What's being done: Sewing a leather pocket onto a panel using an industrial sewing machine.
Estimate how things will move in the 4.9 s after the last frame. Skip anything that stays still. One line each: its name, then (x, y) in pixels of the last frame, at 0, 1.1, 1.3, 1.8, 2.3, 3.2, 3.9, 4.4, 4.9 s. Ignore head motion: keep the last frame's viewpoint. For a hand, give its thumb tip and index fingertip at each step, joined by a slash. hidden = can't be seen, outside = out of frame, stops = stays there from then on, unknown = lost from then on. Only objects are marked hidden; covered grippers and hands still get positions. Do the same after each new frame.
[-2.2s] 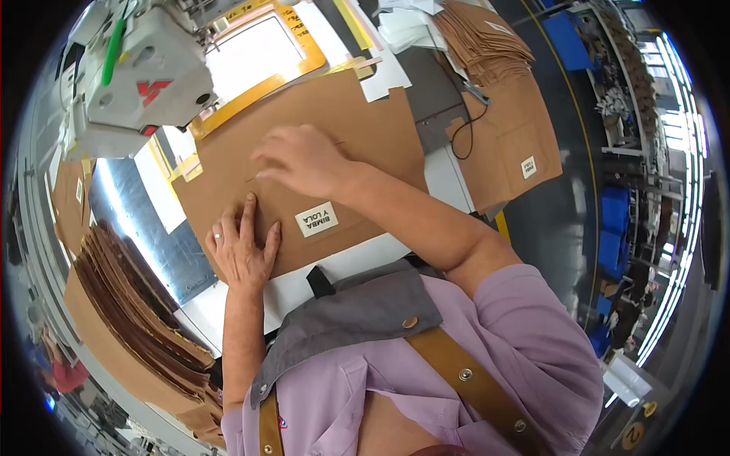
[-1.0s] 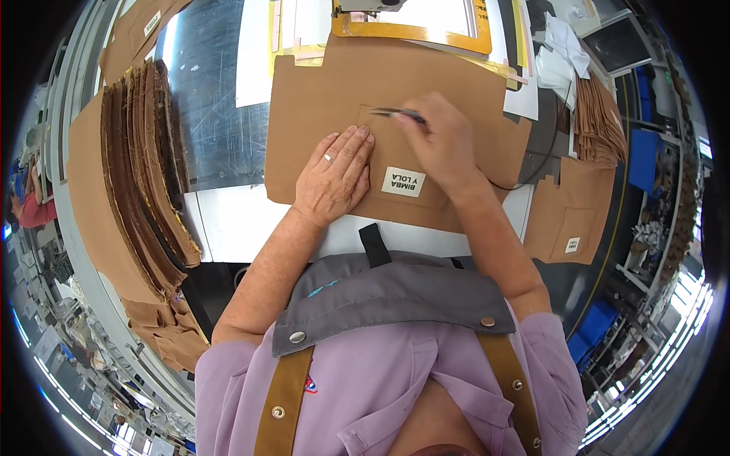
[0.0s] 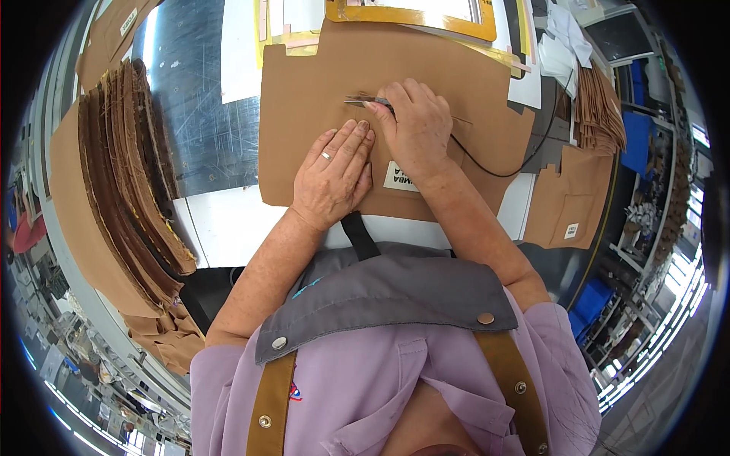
brown panel with sewn pocket: (394, 121) (394, 121) (394, 121) (394, 121) (394, 121) (369, 125) (405, 117) (561, 197) (567, 199)
thread snips on black cord: (373, 101) (372, 100) (376, 102) (374, 94) (371, 100) (570, 135) stops
left hand: (361, 164)/(371, 133) (361, 162)/(371, 133) (361, 164)/(370, 132) (360, 161)/(371, 132) (361, 161)/(372, 130) (249, 151)/(213, 134) (300, 155)/(288, 150) (507, 239)/(505, 225) (382, 193)/(376, 184)
right hand: (369, 108)/(383, 101) (367, 103)/(381, 99) (368, 104)/(383, 100) (367, 99)/(381, 97) (363, 102)/(379, 100) (557, 133)/(570, 125) (530, 135)/(530, 128) (625, 209)/(629, 206) (548, 75)/(553, 70)

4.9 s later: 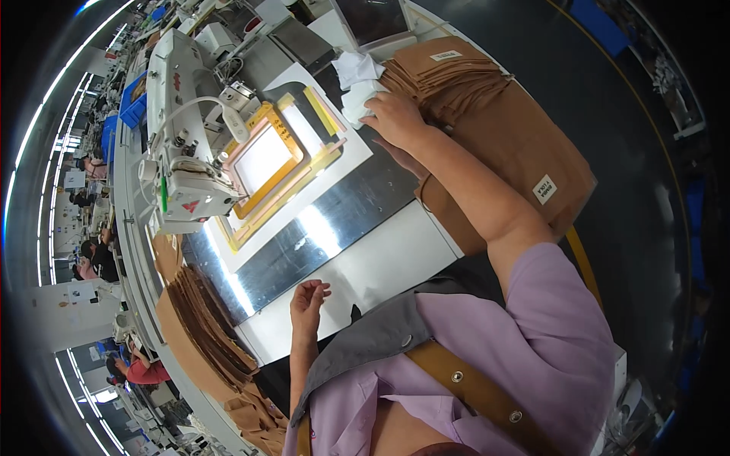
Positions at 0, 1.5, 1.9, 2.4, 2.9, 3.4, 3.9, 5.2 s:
thin white backing sheet: (360, 103) (302, 194) (282, 211) (277, 194) (278, 185) (275, 178) hidden hidden
left hand: (320, 288)/(320, 284) (291, 235)/(293, 228) (266, 218)/(268, 217) (295, 228)/(272, 209) (297, 219)/(266, 200) (296, 215)/(265, 201) (303, 205)/(270, 190) (216, 363)/(213, 363)
right hand: (365, 118)/(369, 107) (311, 191)/(314, 186) (311, 232)/(297, 206) (307, 216)/(297, 183) (303, 209)/(299, 173) (305, 208)/(297, 172) (321, 185)/(310, 155) (325, 156)/(329, 128)

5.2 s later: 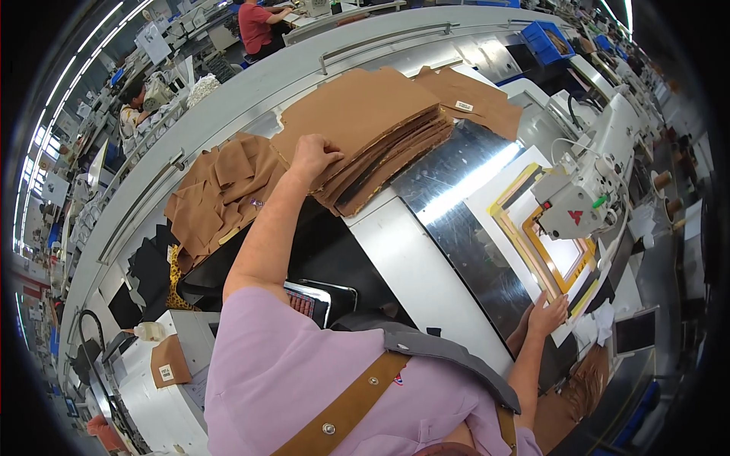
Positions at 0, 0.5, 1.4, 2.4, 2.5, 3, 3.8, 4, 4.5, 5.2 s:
plain brown notched panel: (348, 114) (354, 100) (482, 274) (350, 103) (360, 117) (359, 128) (372, 111) (370, 110) (370, 109) (355, 103)
plain brown notched panel: hidden hidden hidden hidden hidden hidden hidden hidden (326, 133) (481, 240)
left hand: (340, 153)/(336, 148) (321, 121)/(317, 121) (482, 292)/(480, 287) (297, 108)/(315, 100) (305, 156)/(317, 148) (339, 115)/(335, 100) (364, 102)/(360, 95) (374, 120)/(373, 115) (339, 81)/(341, 83) (470, 291)/(486, 277)
right hand: (545, 294)/(563, 296) (538, 308)/(552, 303) (507, 295)/(499, 294) (430, 104)/(421, 106) (423, 132)/(416, 133) (429, 183)/(425, 184) (464, 246)/(461, 242) (460, 244)/(459, 242) (458, 244)/(457, 241) (531, 283)/(510, 266)

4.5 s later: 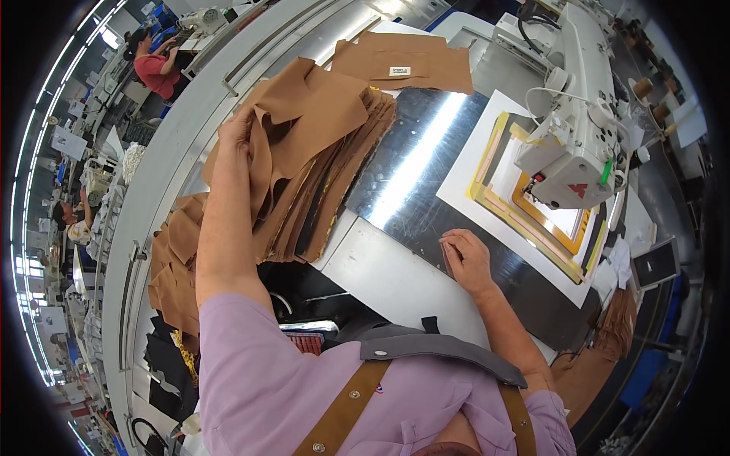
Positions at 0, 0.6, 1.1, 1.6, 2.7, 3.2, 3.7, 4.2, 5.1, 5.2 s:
plain brown notched panel: (299, 120) (278, 124) stops
plain brown notched panel: (262, 165) (468, 238) (492, 300) (495, 301) (515, 230) (535, 220) (544, 221) (550, 210) stops
left hand: (252, 105)/(256, 105) (473, 311)/(489, 289) (491, 252)/(496, 228) (485, 230)/(479, 227) (485, 156)/(487, 147) (452, 159)/(451, 149) (484, 242)/(487, 201) (492, 233)/(490, 192) (487, 225)/(491, 186) (484, 224)/(491, 191)
right hand: (448, 245)/(446, 243) (539, 264)/(512, 250) (550, 314)/(545, 305) (558, 301)/(557, 300) (585, 205)/(587, 210) (603, 221)/(607, 217) (561, 289)/(577, 273) (565, 288)/(581, 275) (564, 283)/(583, 271) (562, 281)/(580, 269)

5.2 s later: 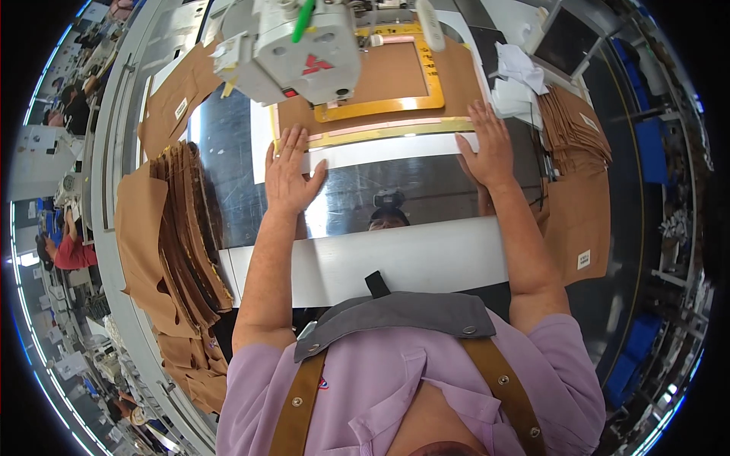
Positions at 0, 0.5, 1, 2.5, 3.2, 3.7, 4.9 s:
brown pocket piece with white label: (582, 116) (582, 116) (582, 116) (587, 123) (590, 96) (416, 198) (410, 176)
left hand: (321, 162)/(302, 129) (309, 159)/(295, 130) (306, 160)/(292, 132) (289, 159)/(273, 137) (309, 164)/(302, 151) (386, 169)/(374, 147) (297, 94)/(289, 81)
right hand: (459, 136)/(470, 108) (458, 133)/(471, 107) (461, 136)/(473, 112) (566, 119)/(572, 116) (595, 115)/(595, 115) (406, 146)/(413, 137) (411, 158)/(417, 149)

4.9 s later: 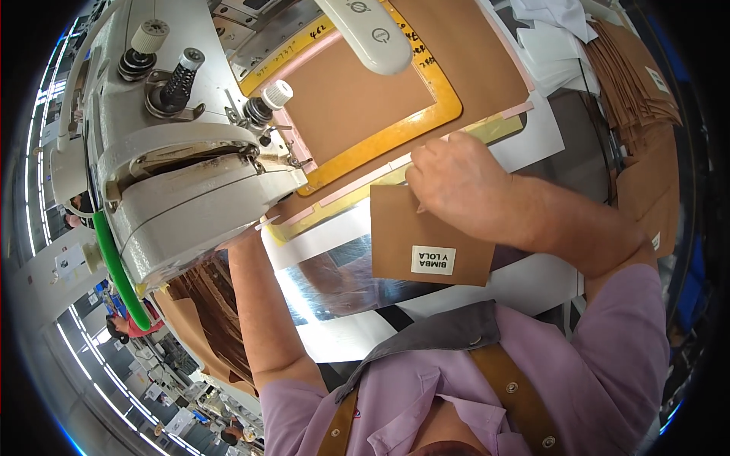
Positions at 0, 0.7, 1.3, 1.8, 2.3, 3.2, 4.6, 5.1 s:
brown pocket piece with white label: (431, 236) (372, 115) (351, 104) (351, 100) (354, 100) (323, 121) (322, 123) (314, 125)
left hand: (260, 150)/(244, 137) (293, 103)/(292, 100) (271, 95)/(260, 95) (271, 91)/(257, 87) (280, 109)/(276, 90) (270, 158)/(261, 132) (353, 184)/(320, 159) (367, 185)/(314, 154)
right hand: (428, 195)/(432, 182) (324, 66)/(326, 61) (377, 23)/(386, 22) (378, 21)/(385, 19) (384, 31)/(389, 27) (309, 124)/(290, 91) (310, 133)/(286, 90) (314, 138)/(283, 94)

